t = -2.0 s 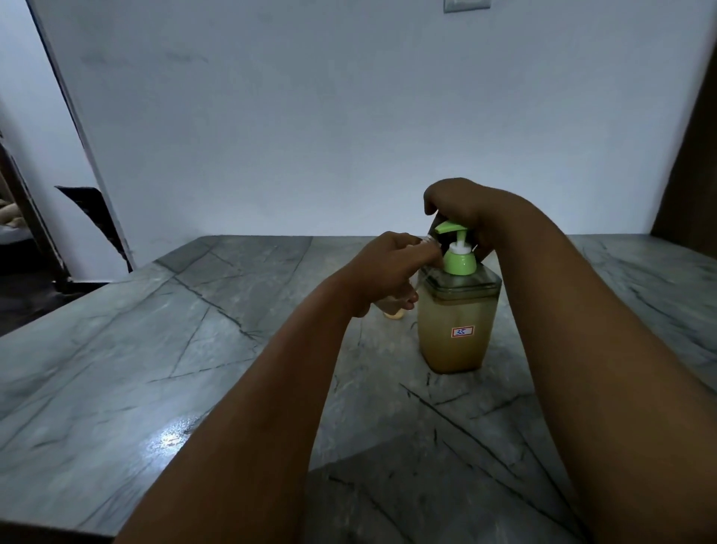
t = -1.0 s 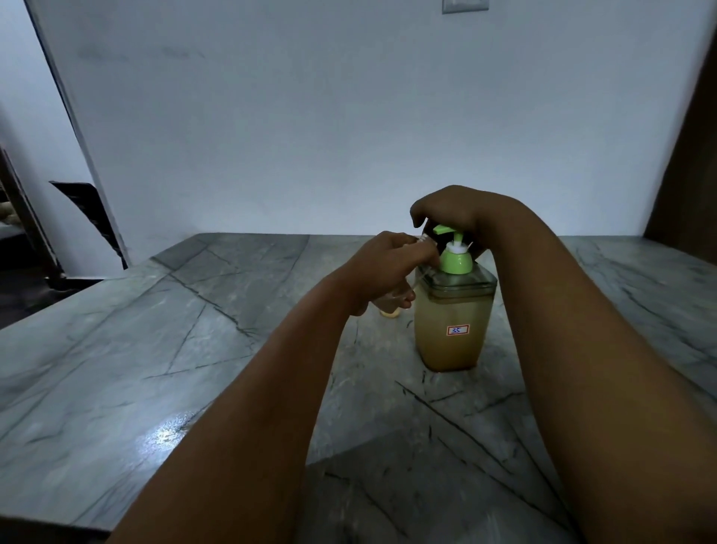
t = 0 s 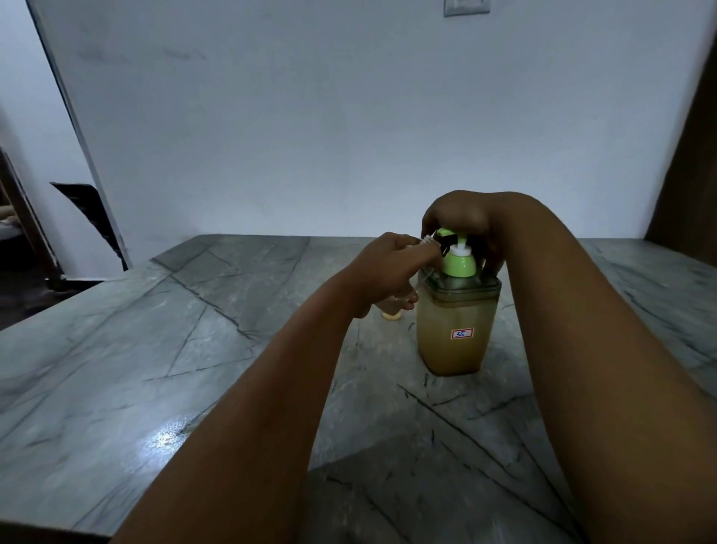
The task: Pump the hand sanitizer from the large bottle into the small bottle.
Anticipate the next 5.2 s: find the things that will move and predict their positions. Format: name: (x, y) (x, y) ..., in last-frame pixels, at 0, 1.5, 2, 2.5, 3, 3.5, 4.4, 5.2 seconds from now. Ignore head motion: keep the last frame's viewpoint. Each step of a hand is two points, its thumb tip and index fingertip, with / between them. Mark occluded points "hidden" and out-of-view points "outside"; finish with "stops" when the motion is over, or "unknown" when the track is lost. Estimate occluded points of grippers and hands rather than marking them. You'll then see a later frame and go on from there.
right hand: (437, 237)/(429, 245) (427, 222)/(434, 242) (429, 242)/(434, 258) (428, 221)/(435, 233) (424, 209)/(423, 232) (426, 236)/(429, 249) (432, 245)/(422, 251) (424, 234)/(420, 244)

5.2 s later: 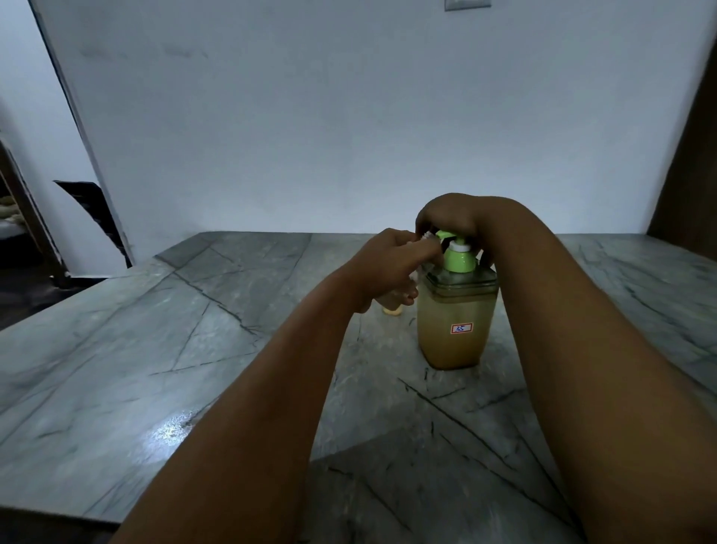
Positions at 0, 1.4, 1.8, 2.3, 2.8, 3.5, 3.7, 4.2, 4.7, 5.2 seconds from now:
left hand: (441, 251)/(437, 268) (438, 253)/(434, 267) (439, 249)/(438, 265) (443, 250)/(440, 266) (412, 231)/(425, 256) (413, 231)/(426, 252) (414, 231)/(427, 253) stops
right hand: (425, 230)/(421, 239) (429, 237)/(425, 248) (424, 220)/(414, 231) (419, 205)/(411, 239) (426, 221)/(434, 234) (419, 206)/(422, 235) (426, 225)/(427, 236) (422, 202)/(426, 237) (424, 231)/(432, 243) (441, 227)/(445, 245)

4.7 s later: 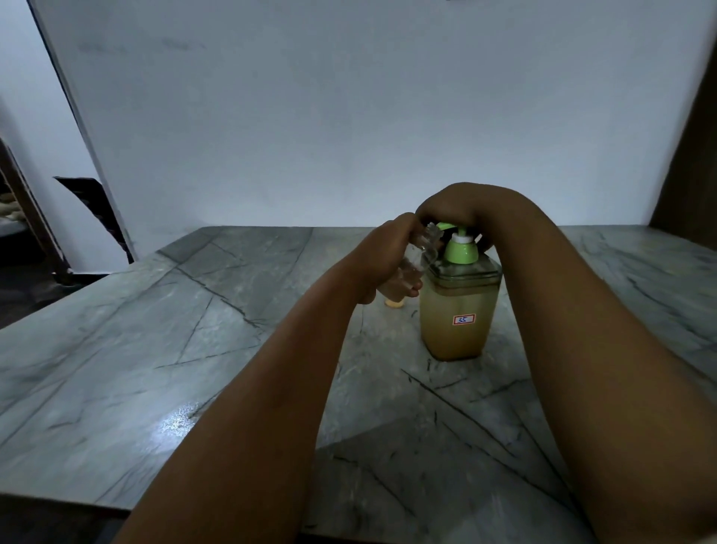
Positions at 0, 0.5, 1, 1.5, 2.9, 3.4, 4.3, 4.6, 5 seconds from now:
right hand: (425, 223)/(433, 234) (442, 218)/(446, 237) (434, 224)/(445, 242) (421, 220)/(429, 231) (425, 211)/(434, 229) (423, 204)/(428, 229) (424, 216)/(439, 238) (421, 215)/(437, 235) (432, 222)/(441, 240)

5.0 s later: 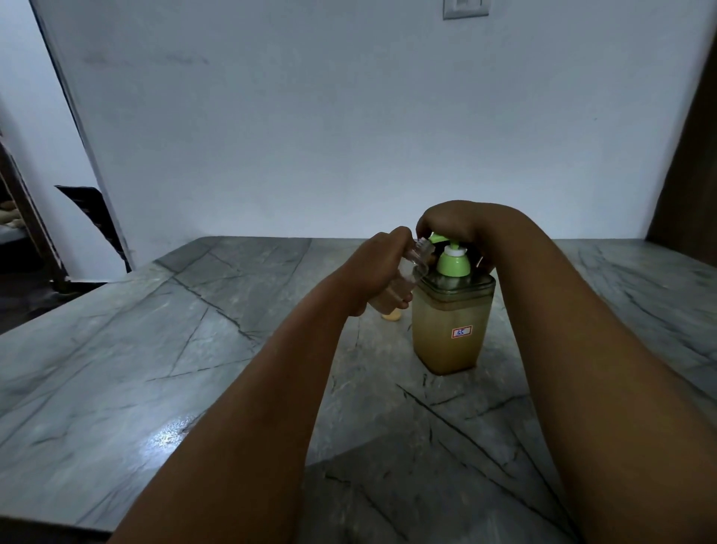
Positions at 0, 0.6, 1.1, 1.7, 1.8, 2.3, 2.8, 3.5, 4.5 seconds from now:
right hand: (428, 236)/(436, 254) (424, 234)/(436, 249) (424, 194)/(424, 243) (433, 237)/(432, 251) (432, 237)/(436, 249) (419, 221)/(429, 243) (416, 229)/(423, 246) (420, 237)/(427, 253) (415, 214)/(418, 234)

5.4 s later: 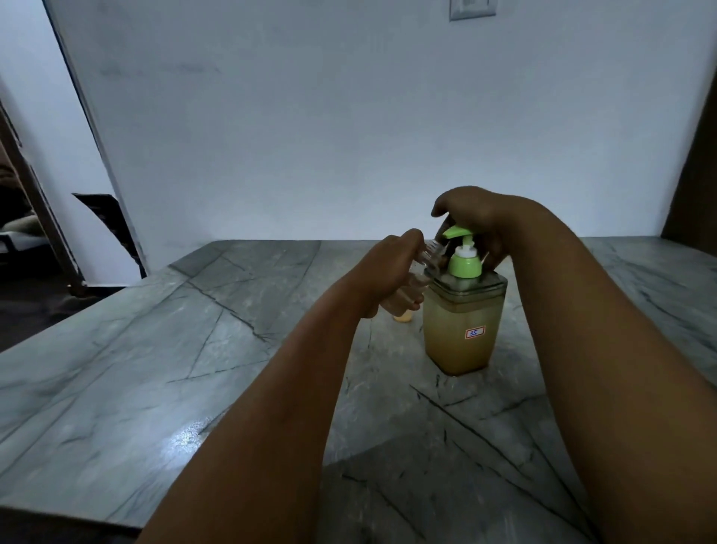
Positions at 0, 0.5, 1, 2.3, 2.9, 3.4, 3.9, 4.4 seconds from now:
right hand: (433, 216)/(438, 252) (446, 253)/(446, 263) (434, 184)/(425, 213) (436, 237)/(443, 250) (447, 228)/(449, 246) (430, 221)/(437, 240) (444, 230)/(450, 236) (427, 194)/(431, 236)

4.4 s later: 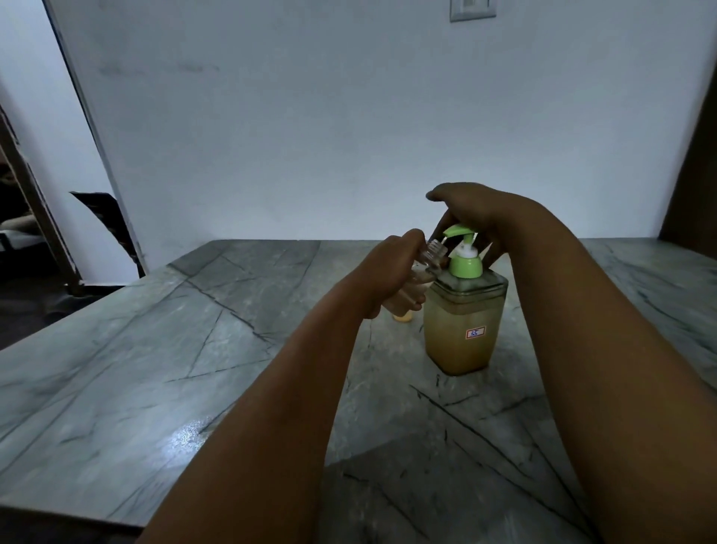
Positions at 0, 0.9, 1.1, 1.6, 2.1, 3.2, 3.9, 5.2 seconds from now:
right hand: (426, 196)/(430, 237) (419, 210)/(430, 240) (425, 199)/(436, 235) (441, 238)/(447, 257) (417, 222)/(435, 241) (443, 233)/(452, 247) (442, 233)/(448, 250) (436, 206)/(432, 241)

